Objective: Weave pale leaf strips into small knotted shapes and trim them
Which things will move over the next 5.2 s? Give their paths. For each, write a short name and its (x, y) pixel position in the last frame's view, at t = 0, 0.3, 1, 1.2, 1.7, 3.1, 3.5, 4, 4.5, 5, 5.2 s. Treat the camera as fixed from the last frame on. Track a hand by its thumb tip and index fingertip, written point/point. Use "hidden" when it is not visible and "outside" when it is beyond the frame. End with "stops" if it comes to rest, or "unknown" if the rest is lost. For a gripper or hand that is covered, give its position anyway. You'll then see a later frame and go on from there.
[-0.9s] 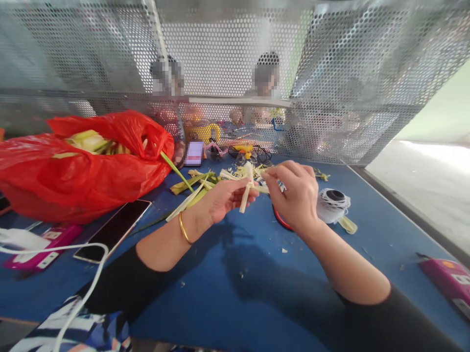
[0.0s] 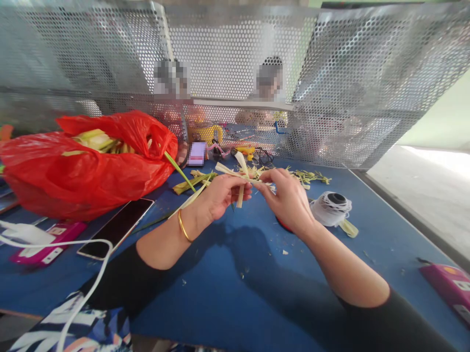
pale woven leaf-strip knot: (245, 179) (247, 184) (256, 200) (255, 203) (256, 206) (250, 186) (254, 191) (257, 201) (257, 209) (254, 188) (252, 184)
left hand: (251, 181)/(251, 180) (263, 184)/(249, 189) (266, 195)/(260, 205) (271, 204)/(261, 212) (269, 199)/(261, 213) (256, 187)/(255, 188) (259, 188)/(253, 198) (263, 198)/(262, 206) (265, 207)/(261, 218) (256, 186)/(258, 193) (254, 183)/(257, 190)
right hand: (256, 183)/(258, 186) (254, 193)/(261, 204) (258, 182)/(262, 189) (254, 186)/(255, 189) (257, 180)/(260, 190) (257, 187)/(263, 191) (254, 182)/(263, 194) (267, 175)/(266, 178) (261, 185)/(264, 192) (265, 184)/(259, 190) (262, 183)/(256, 190)

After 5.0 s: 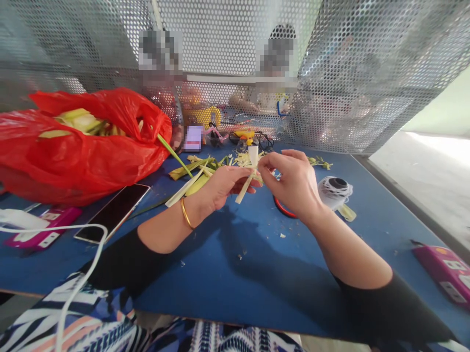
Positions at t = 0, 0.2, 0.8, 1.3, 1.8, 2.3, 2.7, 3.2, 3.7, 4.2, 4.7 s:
pale woven leaf-strip knot: (253, 172) (252, 168) (251, 162) (248, 164) (255, 165) (246, 162) (258, 171) (254, 165) (250, 162) (250, 165) (252, 165)
left hand: (256, 171)/(258, 177) (253, 167)/(257, 174) (256, 163)/(256, 169) (257, 167)/(253, 169) (258, 171)/(256, 172) (250, 163)/(245, 164) (264, 173)/(259, 177) (266, 170)/(255, 174) (254, 167)/(245, 162) (249, 165)/(242, 160) (249, 169)/(244, 165)
right hand: (265, 168)/(259, 174) (262, 166)/(256, 175) (258, 166)/(253, 173) (250, 178)/(243, 183) (259, 171)/(263, 174) (252, 174)/(245, 171) (265, 162)/(262, 168) (262, 163)/(260, 165) (259, 168)/(256, 178) (257, 159)/(256, 178) (258, 159)/(258, 162)

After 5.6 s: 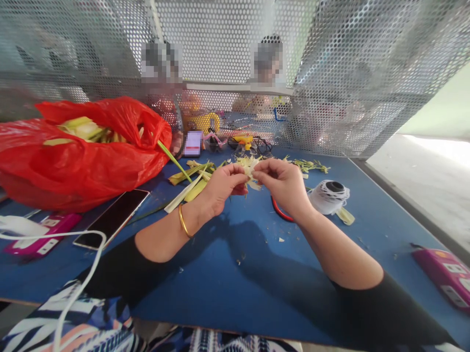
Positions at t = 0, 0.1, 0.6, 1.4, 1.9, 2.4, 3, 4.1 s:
pale woven leaf-strip knot: (250, 175) (251, 176) (253, 182) (253, 183) (250, 187) (260, 197) (245, 167) (244, 170)
left hand: (250, 180)/(244, 177) (251, 180)/(245, 177) (253, 183)/(248, 179) (260, 186)/(250, 178) (257, 195)/(255, 186) (269, 204)/(260, 206) (254, 166)/(246, 173) (255, 170)/(246, 171)
right hand: (254, 173)/(254, 176) (254, 175)/(252, 178) (255, 181)/(254, 182) (255, 181)/(256, 174) (250, 185)/(252, 189) (253, 175)/(259, 181) (247, 178)/(251, 188) (250, 178)/(248, 186)

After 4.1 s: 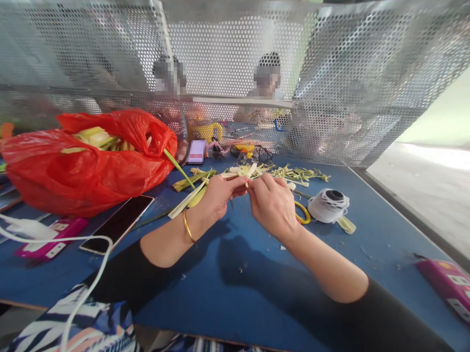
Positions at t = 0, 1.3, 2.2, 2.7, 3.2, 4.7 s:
pale woven leaf-strip knot: (247, 178) (252, 184) (259, 199) (264, 209) (265, 208) (241, 219)
left hand: (257, 178)/(248, 179) (263, 190)/(253, 192) (269, 201)/(259, 206) (276, 213)/(263, 216) (277, 210)/(264, 215) (256, 220)/(247, 225)
right hand: (252, 186)/(250, 193) (255, 178)/(258, 187) unknown

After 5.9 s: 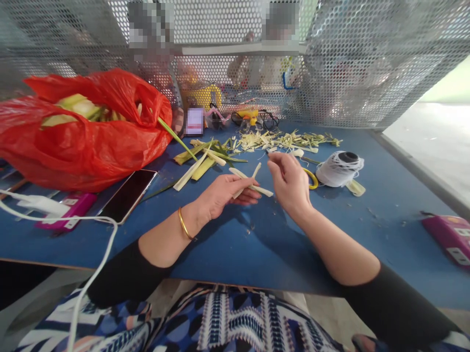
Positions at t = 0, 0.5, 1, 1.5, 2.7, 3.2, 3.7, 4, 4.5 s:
pale woven leaf-strip knot: (250, 183) (248, 174) (248, 178) (252, 185) (246, 177) (246, 180) (254, 192) (250, 177) (249, 178)
left hand: (257, 178)/(259, 187) (254, 179)/(259, 175) (256, 178)/(257, 178) (256, 186)/(260, 184) (256, 175)/(248, 185) (255, 171)/(248, 187) (262, 189)/(260, 196) (252, 174)/(254, 178) (249, 173)/(254, 174)
right hand: (270, 164)/(266, 170) (247, 189)/(245, 193) (249, 193)/(248, 200) (263, 168)/(260, 170) (249, 186)/(259, 197) (252, 178)/(261, 193) (253, 174)/(261, 184) (255, 169)/(253, 176) (244, 179)/(250, 187)

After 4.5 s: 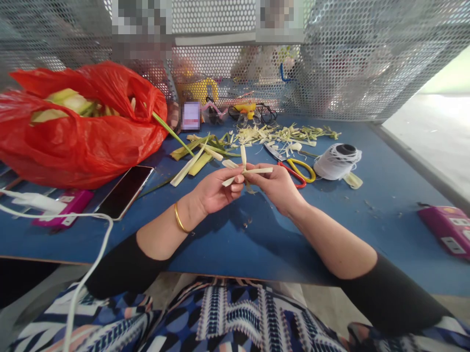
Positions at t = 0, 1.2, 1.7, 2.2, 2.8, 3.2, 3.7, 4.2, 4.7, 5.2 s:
pale woven leaf-strip knot: (245, 172) (239, 173) (248, 182) (248, 193) (247, 183) (245, 174) (240, 170) (242, 171) (248, 180) (252, 199)
left hand: (245, 168)/(250, 168) (250, 168)/(248, 175) (253, 181)/(254, 189) (258, 193)/(254, 206) (256, 177)/(250, 192) (246, 169)/(251, 176) (241, 162)/(248, 168) (252, 178)/(250, 178) (251, 176)/(254, 183) (257, 198)/(250, 208)
right hand: (239, 173)/(246, 181) (244, 174)/(252, 184) (245, 170)/(258, 180) (243, 178)/(245, 181) (248, 169)/(259, 178) (254, 159)/(258, 172) (252, 168)/(254, 177) (244, 183)/(238, 193) (250, 163)/(254, 175) (243, 179)/(244, 186)

